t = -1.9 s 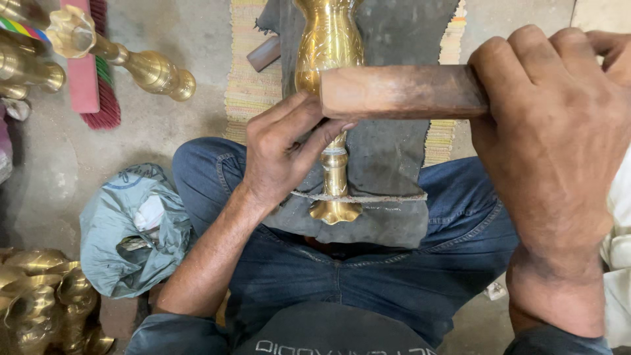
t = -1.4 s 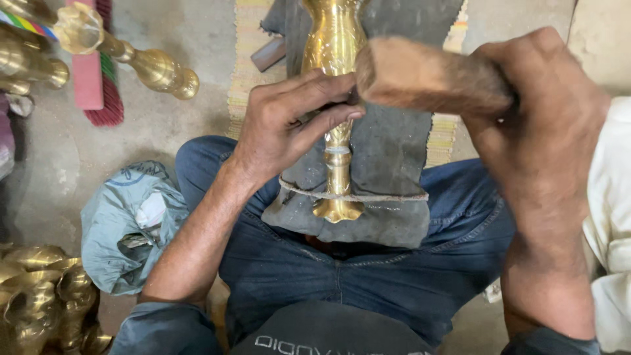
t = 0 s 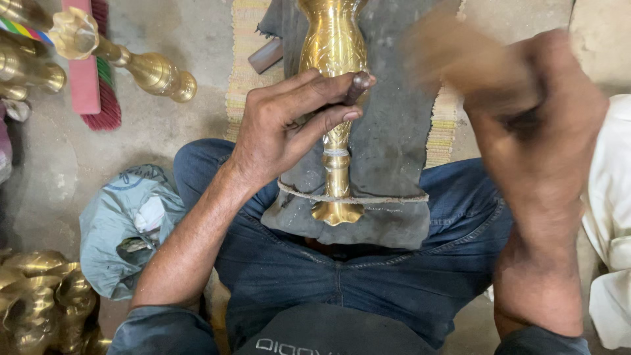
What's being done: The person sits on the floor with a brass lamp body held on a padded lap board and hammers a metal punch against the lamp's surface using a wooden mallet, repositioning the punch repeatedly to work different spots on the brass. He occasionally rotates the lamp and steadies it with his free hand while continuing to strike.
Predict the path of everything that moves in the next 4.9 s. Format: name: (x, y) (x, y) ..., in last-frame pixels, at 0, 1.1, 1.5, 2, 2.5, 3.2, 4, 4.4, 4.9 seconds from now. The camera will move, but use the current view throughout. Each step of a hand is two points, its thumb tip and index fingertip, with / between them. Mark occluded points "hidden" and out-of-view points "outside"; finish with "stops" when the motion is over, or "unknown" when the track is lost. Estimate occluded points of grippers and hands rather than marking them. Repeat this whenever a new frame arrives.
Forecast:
wooden block mallet: (483, 71) (481, 73) (457, 84) (468, 66) (539, 55) (474, 72) (455, 92) (442, 88) (367, 40)
metal punch: (357, 89) (358, 92) (355, 93) (355, 92) (366, 91) (341, 86) hidden hidden (282, 77)
left hand: (350, 121)/(352, 84) (350, 120)/(354, 83) (350, 120)/(351, 85) (348, 120)/(352, 83) (360, 117)/(365, 77) (346, 116)/(353, 84) (348, 129)/(355, 98) (347, 127)/(347, 99) (291, 95)/(289, 86)
right hand: (468, 97)/(503, 60) (460, 96)/(501, 62) (465, 97)/(496, 78) (471, 105)/(497, 89) (472, 94)/(496, 75) (479, 106)/(507, 97) (473, 93)/(493, 76) (458, 102)/(480, 80) (347, 102)/(380, 29)

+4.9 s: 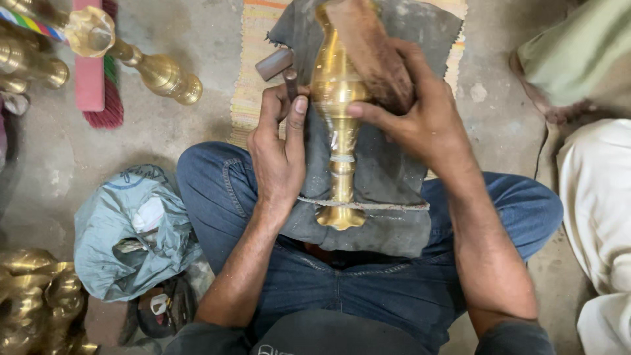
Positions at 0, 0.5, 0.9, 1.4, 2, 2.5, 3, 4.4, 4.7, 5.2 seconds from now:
wooden block mallet: (375, 54) (389, 57) (389, 63) (429, 76) (493, 64) (456, 68) (460, 86) (452, 85) (465, 64) (483, 60)
metal punch: (291, 85) (281, 78) (298, 91) (323, 103) (331, 104) (334, 102) hidden hidden (342, 94) (337, 99)
left hand: (299, 102)/(296, 93) (292, 95)/(295, 87) (307, 107)/(298, 84) (343, 120)/(329, 94) (343, 120)/(331, 93) (346, 118)/(331, 91) (346, 119)/(335, 87) (348, 118)/(340, 85) (345, 116)/(338, 85) (344, 118)/(337, 92)
right hand: (353, 112)/(387, 44) (368, 110)/(382, 69) (375, 109)/(385, 84) (440, 109)/(453, 53) (493, 88)/(484, 63) (498, 101)/(493, 83) (502, 102)/(500, 85) (484, 104)/(491, 85) (478, 111)/(491, 88) (495, 103)/(492, 77)

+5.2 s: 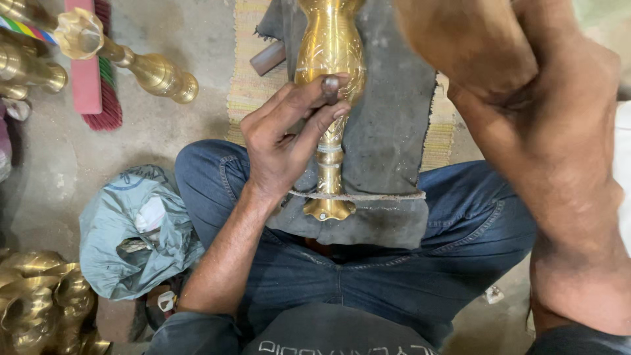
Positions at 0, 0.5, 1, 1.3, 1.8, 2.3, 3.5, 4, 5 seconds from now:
wooden block mallet: (478, 44) (455, 78) (459, 88) (455, 77) (444, 81) (448, 73) (446, 83) (440, 77) (484, 48)
metal punch: (330, 92) (327, 94) (324, 89) (322, 85) (333, 92) hidden hidden hidden (342, 86)
left hand: (338, 110)/(330, 85) (338, 113)/(326, 82) (342, 118)/(336, 89) (335, 105)/(324, 75) (339, 113)/(331, 80) (343, 111)/(335, 74) (344, 112)/(336, 77) (345, 111)/(338, 74) (344, 112)/(340, 73)
right hand: (493, 89)/(487, 62) (498, 100)/(497, 70) (493, 97)/(493, 66) (487, 97)/(491, 68) (475, 109)/(477, 82) (462, 82)/(485, 68) (459, 93)/(475, 46) (471, 96)/(482, 77) (472, 96)/(483, 73)

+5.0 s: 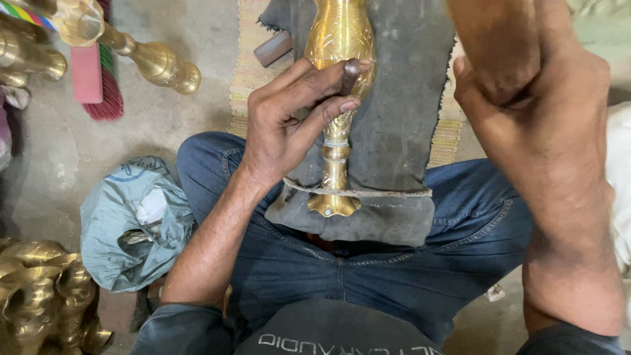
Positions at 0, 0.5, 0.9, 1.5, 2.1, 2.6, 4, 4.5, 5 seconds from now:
wooden block mallet: (498, 41) (450, 75) (459, 70) (451, 51) (486, 61) (465, 71) (470, 69) (473, 61) (497, 53)
metal punch: (349, 79) (350, 77) (351, 75) (352, 73) (349, 89) (350, 96) (349, 81) stops
left hand: (350, 106)/(347, 66) (348, 105)/(347, 69) (350, 105)/(345, 75) (353, 101)/(345, 61) (351, 116)/(354, 77) (353, 114)/(350, 81) (345, 106)/(347, 70) (344, 107)/(346, 70) (345, 107)/(352, 70)
right hand: (484, 92)/(497, 68) (472, 82)/(499, 61) (492, 86)/(497, 54) (485, 85)/(500, 66) (485, 96)/(518, 66) (485, 80)/(495, 75) (493, 89)/(510, 68) (457, 80)/(495, 47) (477, 106)/(498, 84)

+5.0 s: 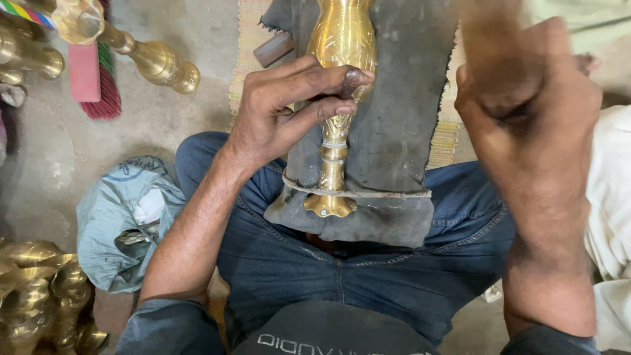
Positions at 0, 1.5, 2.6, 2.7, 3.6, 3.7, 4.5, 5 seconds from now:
wooden block mallet: (498, 57) (471, 86) (466, 74) (462, 75) (478, 65) (463, 91) (365, 25) (366, 27)
metal punch: (350, 85) hidden (341, 78) (337, 85) (354, 100) hidden hidden hidden
left hand: (346, 108)/(353, 71) (350, 105)/(356, 76) (344, 105)/(352, 72) (341, 107)/(348, 74) (341, 120)/(347, 87) (343, 118)/(346, 87) (393, 347)/(408, 350) (340, 338)/(354, 340)
right hand: (478, 109)/(499, 87) (494, 85)/(505, 71) (491, 108)/(509, 95) (492, 113)/(507, 97) (480, 104)/(481, 78) (476, 101)/(482, 76) (342, 107)/outside (346, 108)/outside

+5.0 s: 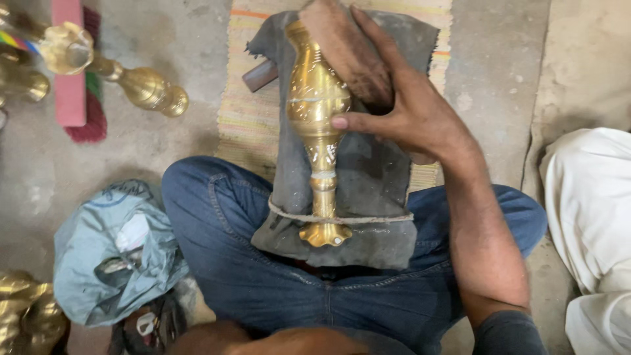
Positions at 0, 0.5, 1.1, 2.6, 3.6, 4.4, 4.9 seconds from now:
wooden block mallet: (350, 57) (342, 53) (401, 71) (443, 98) (423, 83) stops
metal punch: hidden (297, 184) (330, 123) (329, 125) (327, 119) (325, 127) (326, 124)
left hand: outside (298, 203)/(285, 188) (337, 142)/(326, 108) (335, 139)/(325, 105) (337, 142)/(324, 119) (333, 142)/(318, 113) (336, 141)/(321, 111)
right hand: (333, 132)/(360, 15) (325, 125)/(360, 11) (399, 112)/(418, 69) (455, 113)/(467, 97) (440, 109)/(448, 85) (445, 99)/(451, 82) (430, 90)/(446, 72)

